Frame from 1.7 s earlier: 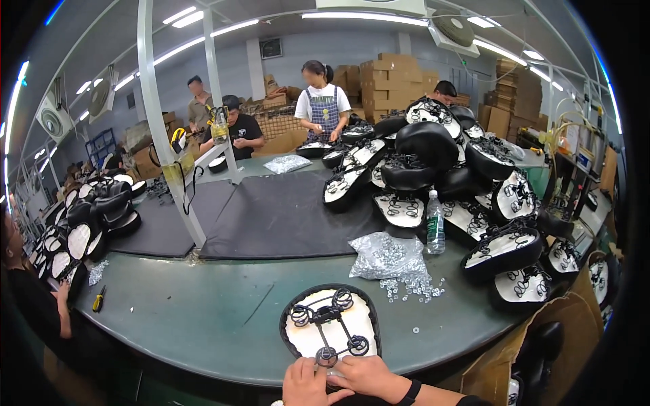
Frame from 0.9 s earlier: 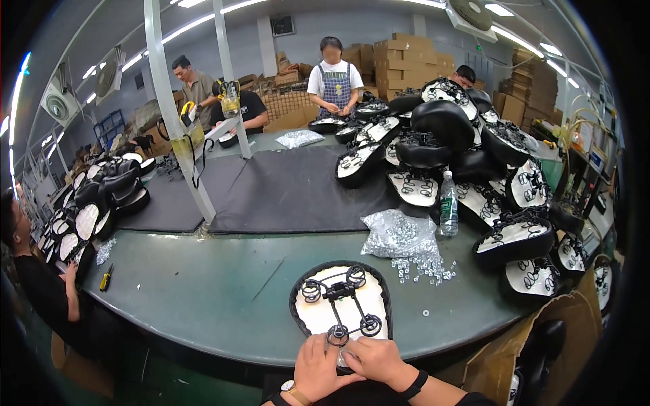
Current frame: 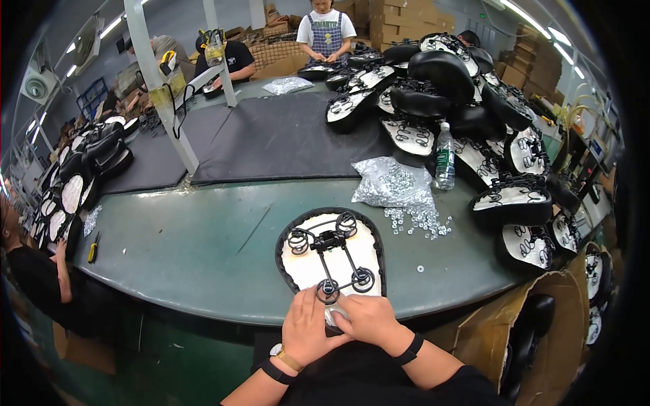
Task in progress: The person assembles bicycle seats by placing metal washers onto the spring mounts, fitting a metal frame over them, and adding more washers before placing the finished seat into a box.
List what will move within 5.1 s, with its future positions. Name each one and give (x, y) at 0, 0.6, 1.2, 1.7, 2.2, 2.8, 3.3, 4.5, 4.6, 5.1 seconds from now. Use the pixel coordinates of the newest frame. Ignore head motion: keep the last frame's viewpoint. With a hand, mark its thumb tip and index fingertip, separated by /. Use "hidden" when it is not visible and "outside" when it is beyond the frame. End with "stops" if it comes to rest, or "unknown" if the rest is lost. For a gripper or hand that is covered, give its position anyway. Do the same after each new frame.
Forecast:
black bicycle seat with white underside and spring frame: (331, 260) (331, 259) (330, 261) (321, 262) (320, 261) (328, 266) (326, 264) (320, 257) stops
small metal washer: hidden hidden hidden hidden (387, 290) (366, 299) hidden hidden hidden hidden
left hand: (352, 333)/(324, 290) (347, 331)/(324, 292) (348, 336)/(347, 318) (303, 333)/(316, 325) (329, 327)/(327, 321) (331, 332)/(321, 304) (331, 326)/(325, 297) (329, 313)/(316, 290) (328, 312)/(312, 288) (317, 310)/(307, 280)
right hand: (336, 311)/(333, 300) (336, 315)/(333, 304) (420, 248)/(418, 229) (410, 245)/(413, 247) (390, 294)/(391, 291) (371, 301)/(371, 294) (341, 295)/(337, 288) (328, 310)/(330, 287) (323, 310)/(325, 289) (327, 309)/(324, 290)

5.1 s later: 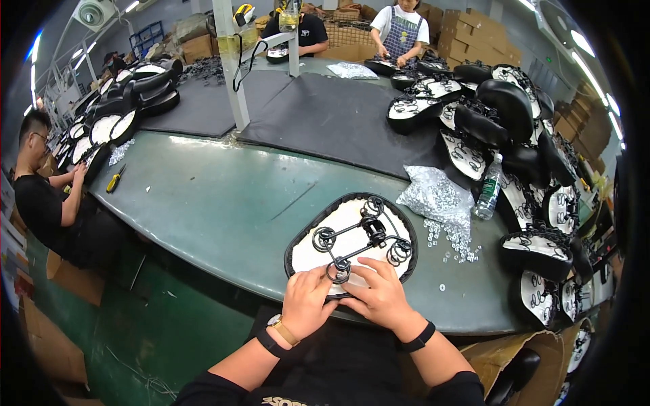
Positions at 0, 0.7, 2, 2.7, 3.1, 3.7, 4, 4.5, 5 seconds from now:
left hand: (334, 301)/(336, 268) (334, 304)/(336, 275) (330, 302)/(335, 276) (335, 298)/(326, 273) (350, 293)/(337, 268) (345, 293)/(334, 268) (346, 291)/(334, 267) (348, 289)/(336, 265) (351, 287)/(339, 266)
right hand: (345, 303)/(349, 282) (341, 309)/(343, 287) (343, 307)/(342, 292) (326, 333)/(326, 329) (268, 359)/(265, 356) (265, 350)/(255, 340) (267, 352)/(258, 341) (273, 351)/(262, 343) (275, 354)/(263, 349)

